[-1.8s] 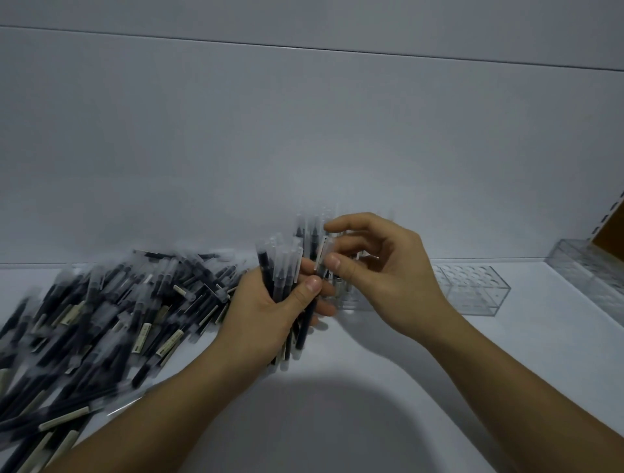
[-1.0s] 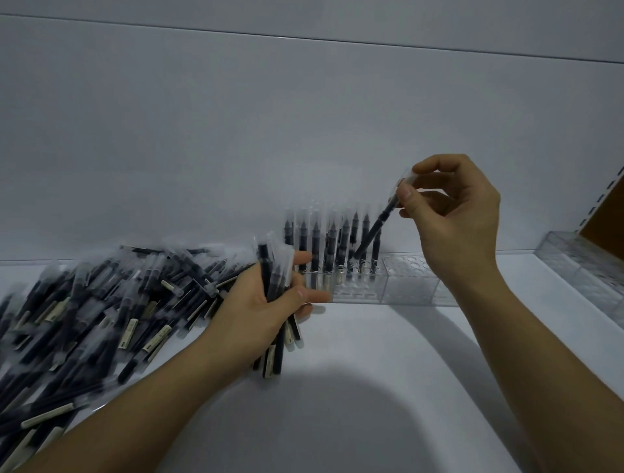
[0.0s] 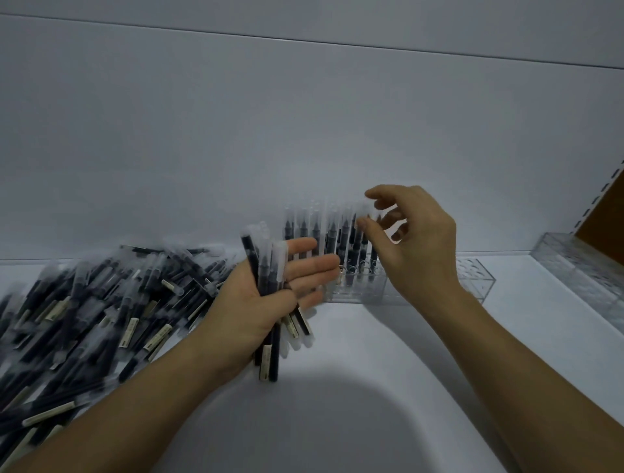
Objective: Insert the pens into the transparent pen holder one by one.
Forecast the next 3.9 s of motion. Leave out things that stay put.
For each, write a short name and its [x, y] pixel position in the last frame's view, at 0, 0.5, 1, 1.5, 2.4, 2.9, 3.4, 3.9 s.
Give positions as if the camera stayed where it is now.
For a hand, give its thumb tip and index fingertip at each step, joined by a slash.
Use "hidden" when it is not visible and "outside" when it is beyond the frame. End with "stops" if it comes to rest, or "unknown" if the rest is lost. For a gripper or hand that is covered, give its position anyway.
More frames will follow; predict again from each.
bunch of black pens: [269, 300] [243, 279] [249, 284] [240, 275] [275, 297] [265, 286] [263, 281] [262, 282]
black pen with clear cap: hidden [266, 269] [292, 250] [288, 263] [377, 226] [388, 223] [374, 238] [370, 245]
left hand: [305, 299]/[313, 248] [280, 269]/[280, 217] [286, 260]/[284, 228] [272, 240]/[288, 255] [298, 275]/[316, 253] [291, 263]/[304, 236] [288, 263]/[301, 243] [285, 262]/[289, 247]
right hand: [364, 215]/[370, 195] [294, 306]/[320, 294] [332, 268]/[333, 251] [307, 292]/[325, 282] [404, 178]/[396, 170] [398, 186]/[404, 173] [370, 209]/[386, 200] [366, 207]/[378, 196]

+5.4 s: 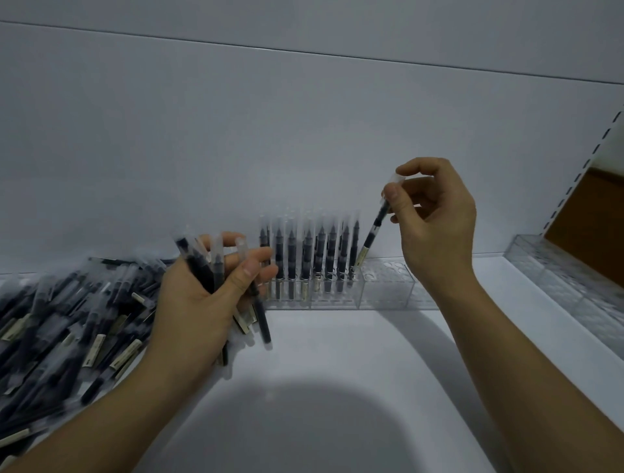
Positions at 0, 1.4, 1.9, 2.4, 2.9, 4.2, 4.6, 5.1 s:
bunch of black pens: [219, 288] [224, 293] [232, 289] [247, 283] [252, 284] [251, 284] [244, 277] [268, 269]
black pen with clear cap: [254, 293] [269, 302] [343, 237] [340, 232] [335, 236] hidden hidden hidden
black pen with clear cap: hidden hidden hidden [260, 279] [265, 279] [288, 279] [341, 249] [361, 234]
black pen with clear cap: hidden hidden hidden hidden hidden [256, 288] [267, 278] [280, 265]
black pen with clear cap: hidden hidden hidden [236, 281] [241, 284] [246, 286] [242, 282] [256, 277]
left hand: [251, 258]/[249, 243] [268, 270]/[272, 272] [258, 253]/[255, 282] [253, 270]/[271, 245] [259, 274]/[278, 252] [265, 276]/[285, 262] [258, 275]/[260, 272] [267, 279]/[275, 277]
right hand: [392, 184]/[401, 174] [284, 266]/[275, 249] [356, 199]/[367, 193] [354, 207]/[360, 190] [345, 213]/[356, 190] [310, 235]/[310, 212] [362, 200]/[377, 186] [374, 194]/[396, 182]

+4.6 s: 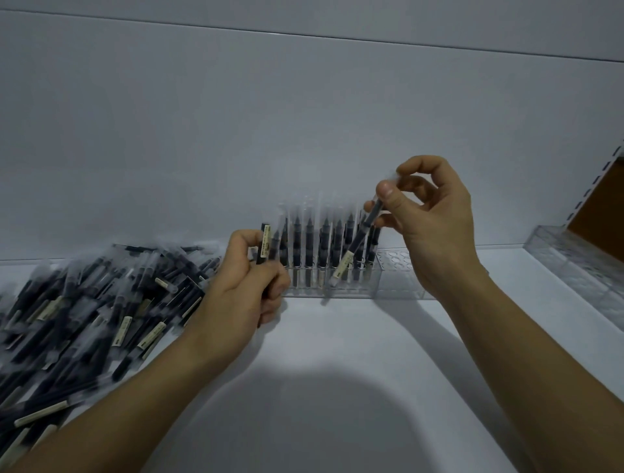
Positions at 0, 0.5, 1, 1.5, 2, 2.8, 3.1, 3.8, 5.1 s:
bunch of black pens: [264, 263] [288, 255] [290, 259] [287, 258] [288, 258] hidden hidden hidden hidden
black pen with clear cap: [360, 237] [380, 221] [361, 233] [352, 246] hidden hidden hidden hidden hidden
black pen with clear cap: [287, 264] [299, 252] [303, 255] [304, 256] [314, 249] [381, 215] [373, 226] [365, 242] hidden
black pen with clear cap: [262, 268] [276, 263] [279, 263] [277, 261] [279, 261] [285, 274] [290, 259] [310, 254] [390, 215]
left hand: [278, 261]/[280, 258] [287, 265]/[295, 263] [288, 270]/[299, 259] [286, 267]/[296, 257] [290, 263]/[301, 254] [289, 261]/[300, 251] [284, 244]/[302, 257] [301, 286]/[305, 253] [322, 309]/[324, 270]
right hand: [381, 187]/[397, 173] [394, 181]/[417, 169] [362, 207]/[373, 192] [362, 204]/[363, 194] [332, 226]/[351, 201] [389, 187]/[402, 168] [373, 200]/[384, 181] [371, 201]/[367, 198] [396, 187]/[405, 161]

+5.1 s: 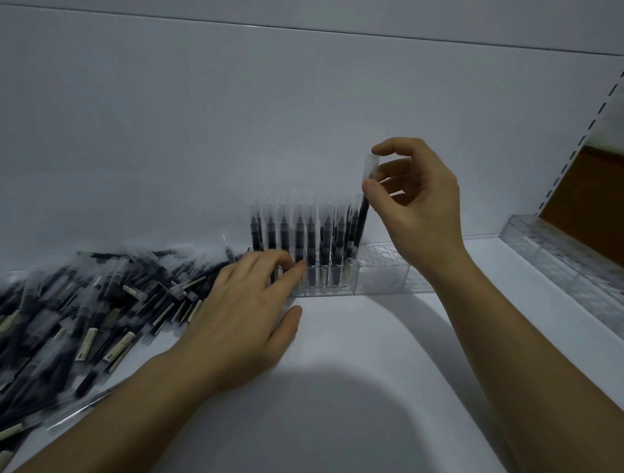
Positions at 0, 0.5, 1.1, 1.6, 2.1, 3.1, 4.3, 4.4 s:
black pen with clear cap: [364, 210] [354, 229] [350, 248] hidden hidden hidden hidden hidden
black pen with clear cap: hidden hidden hidden [201, 355] [111, 392] [118, 387] [109, 390] [108, 390]
left hand: [298, 309]/[300, 269] [298, 311]/[301, 269] [289, 312]/[297, 269] [109, 356]/[110, 292] outside outside outside outside
right hand: [369, 181]/[376, 154] [355, 203]/[360, 182] [340, 215]/[335, 194] [257, 302]/[242, 291] [79, 399]/[38, 393] [115, 399]/[84, 403] [101, 398]/[70, 405] [105, 386]/[75, 393]

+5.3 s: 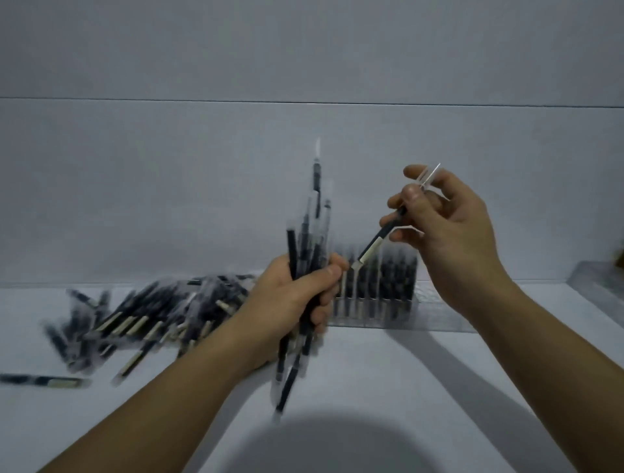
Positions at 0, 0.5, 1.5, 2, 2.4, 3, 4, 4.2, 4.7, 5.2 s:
large bunch of black pens: [306, 278] [348, 274] [356, 284] [362, 299] [363, 299] [361, 296] [360, 302] [362, 301] [353, 293] [345, 293]
black pen with clear cap: [395, 218] [444, 255] [446, 246] [432, 256] [424, 268] stops
black pen with clear cap: hidden hidden hidden hidden [397, 320] [404, 317] [484, 243] [476, 245] [446, 263] [436, 272]
black pen with clear cap: hidden hidden hidden hidden hidden hidden hidden [431, 294] [422, 280] [409, 278]
black pen with clear cap: [294, 371] [308, 376] [262, 367] stops
left hand: [336, 267]/[347, 271] [382, 278]/[383, 286] [389, 305]/[388, 294] [393, 318]/[384, 312] [390, 317]/[392, 319] [394, 316]/[395, 294] [394, 317]/[385, 327] [398, 320]/[394, 317] [388, 313]/[392, 308] [379, 307]/[379, 303]
right hand: [408, 188]/[403, 174] [448, 231]/[458, 203] [446, 234]/[463, 203] [425, 244]/[439, 213] [416, 259]/[421, 228] [401, 288]/[395, 274] [493, 229]/[496, 206] [480, 233]/[482, 210] [442, 254]/[434, 221] [442, 258]/[445, 229]

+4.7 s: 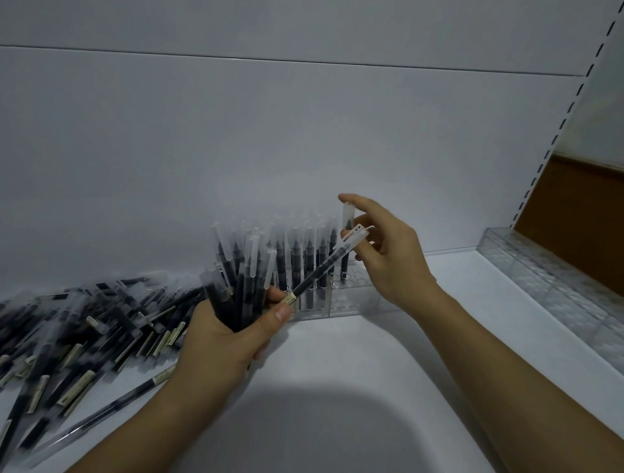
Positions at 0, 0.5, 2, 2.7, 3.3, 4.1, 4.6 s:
large bunch of black pens: [240, 293] [237, 292] [246, 294] [245, 296] [240, 294] [243, 296] [257, 297]
black pen with clear cap: [346, 246] [338, 256] stops
black pen with clear cap: [324, 267] [316, 264] [383, 227] [355, 242] [348, 254] stops
black pen with clear cap: hidden hidden [295, 276] [298, 274] [300, 275] [335, 247] [378, 232]
left hand: [284, 309]/[287, 304] [278, 303]/[277, 299] [281, 303]/[281, 306] [275, 312]/[279, 298] [275, 309]/[277, 302] [275, 301]/[282, 294] [276, 309]/[287, 312]
right hand: [352, 234]/[341, 198] [352, 239]/[354, 206] [394, 202]/[407, 182] [357, 230]/[363, 203] [350, 227]/[354, 215] [360, 215]/[376, 194] [390, 205]/[408, 182]

